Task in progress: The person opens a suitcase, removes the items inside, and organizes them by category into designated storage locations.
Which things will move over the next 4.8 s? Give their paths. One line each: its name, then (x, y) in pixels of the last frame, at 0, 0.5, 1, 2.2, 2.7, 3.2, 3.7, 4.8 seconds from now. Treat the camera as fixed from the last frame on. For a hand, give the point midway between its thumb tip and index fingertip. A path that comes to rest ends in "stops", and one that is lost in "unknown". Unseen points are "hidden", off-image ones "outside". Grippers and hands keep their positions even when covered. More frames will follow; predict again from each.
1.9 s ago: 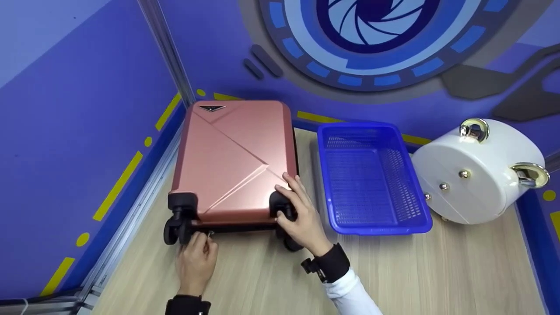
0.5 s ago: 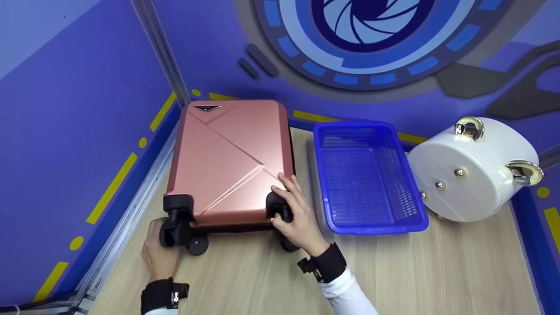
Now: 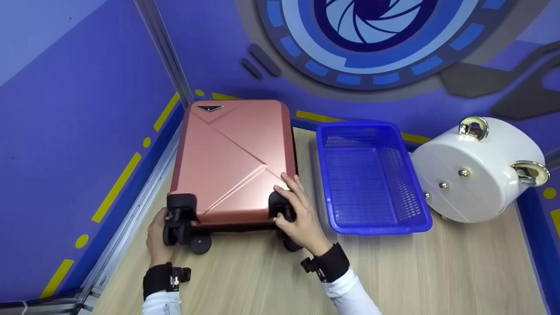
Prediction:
rose-gold hard-shell suitcase: (235, 164) (234, 165) (234, 165) (249, 165) (247, 165) (246, 164) (244, 163) (238, 161)
left hand: (182, 218) (185, 227) (179, 216) (249, 224) (257, 230) (259, 229) (258, 225) (234, 216)
right hand: (281, 204) (286, 199) (287, 200) (273, 229) (279, 242) (287, 239) (285, 246) (271, 252)

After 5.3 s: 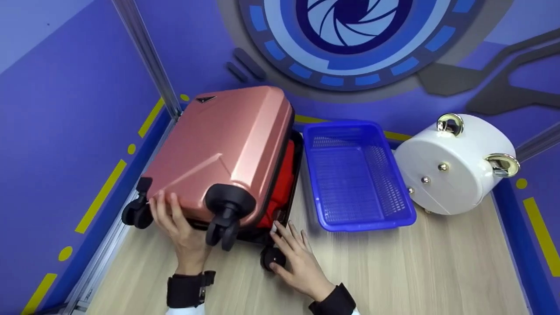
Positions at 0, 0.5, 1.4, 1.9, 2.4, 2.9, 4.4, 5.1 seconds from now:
rose-gold hard-shell suitcase: (226, 159) (223, 165) (211, 154) (196, 152) (180, 146) (174, 146) (169, 149) (169, 147)
left hand: (199, 206) (187, 207) (153, 197) (147, 192) (124, 191) (117, 192) (143, 207) (253, 205)
right hand: (276, 249) (273, 254) (272, 254) (273, 253) (273, 253) (272, 253) (271, 253) (319, 243)

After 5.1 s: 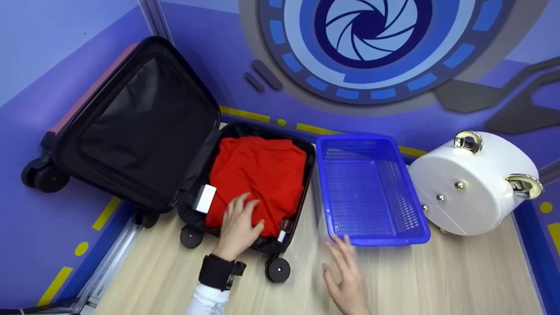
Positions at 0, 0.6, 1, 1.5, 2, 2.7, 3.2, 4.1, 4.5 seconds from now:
blue plastic basket: (370, 189) (369, 196) (359, 214) stops
folded red garment: (257, 182) (257, 182) (257, 182) (257, 182) (257, 182) (258, 182) (256, 183) (256, 180) (273, 165)
left hand: (264, 214) (269, 218) (267, 216) (262, 208) (234, 181) (229, 181) (234, 178) (237, 161) (255, 155)
right hand: (329, 256) (347, 258) (327, 269) (324, 255) (296, 193) (284, 182) (282, 181) (290, 173) (314, 167)

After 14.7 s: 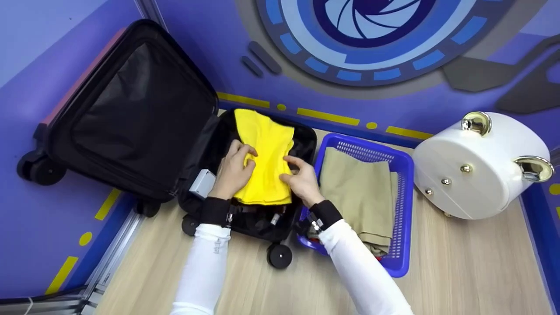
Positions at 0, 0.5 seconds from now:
folded yellow garment: (264, 158) (308, 147)
left hand: (258, 161) (287, 154)
right hand: (286, 170) (345, 164)

